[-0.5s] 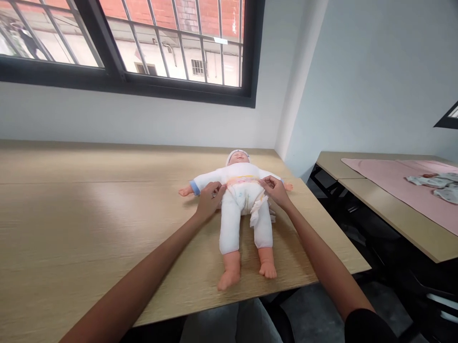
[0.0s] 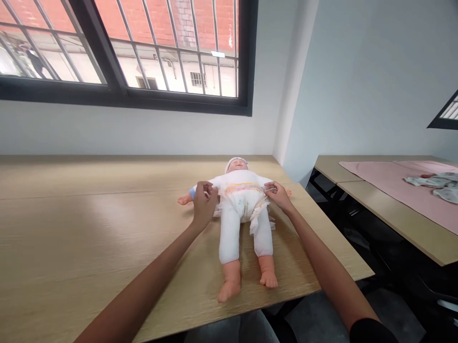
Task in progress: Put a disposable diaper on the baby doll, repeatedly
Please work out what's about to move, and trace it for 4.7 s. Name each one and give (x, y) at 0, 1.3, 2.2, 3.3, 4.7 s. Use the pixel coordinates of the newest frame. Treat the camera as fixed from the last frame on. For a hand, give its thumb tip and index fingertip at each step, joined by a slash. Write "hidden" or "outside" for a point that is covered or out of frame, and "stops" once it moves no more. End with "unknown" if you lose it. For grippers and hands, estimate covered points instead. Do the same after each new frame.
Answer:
left hand: (217, 189)/(215, 190) (269, 209)/(264, 203) (271, 209)/(266, 203) (280, 212)/(270, 206) (283, 222)/(270, 209)
right hand: (266, 193)/(265, 187) (272, 196)/(271, 198) (276, 195)/(275, 194) (274, 196)/(276, 201) (251, 187)/(259, 194)

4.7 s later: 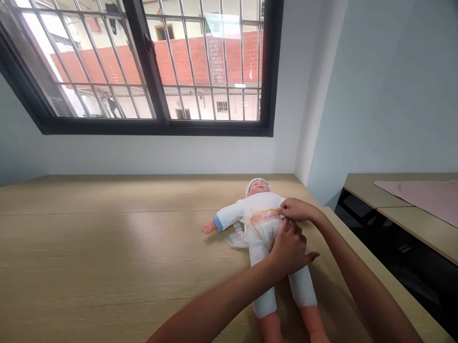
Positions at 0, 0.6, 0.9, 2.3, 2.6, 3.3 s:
left hand: (320, 256)/(301, 238) (320, 257)/(302, 235) (317, 257)/(298, 226) unknown
right hand: (279, 211)/(288, 218) (290, 201)/(286, 201) (299, 200)/(294, 201) unknown

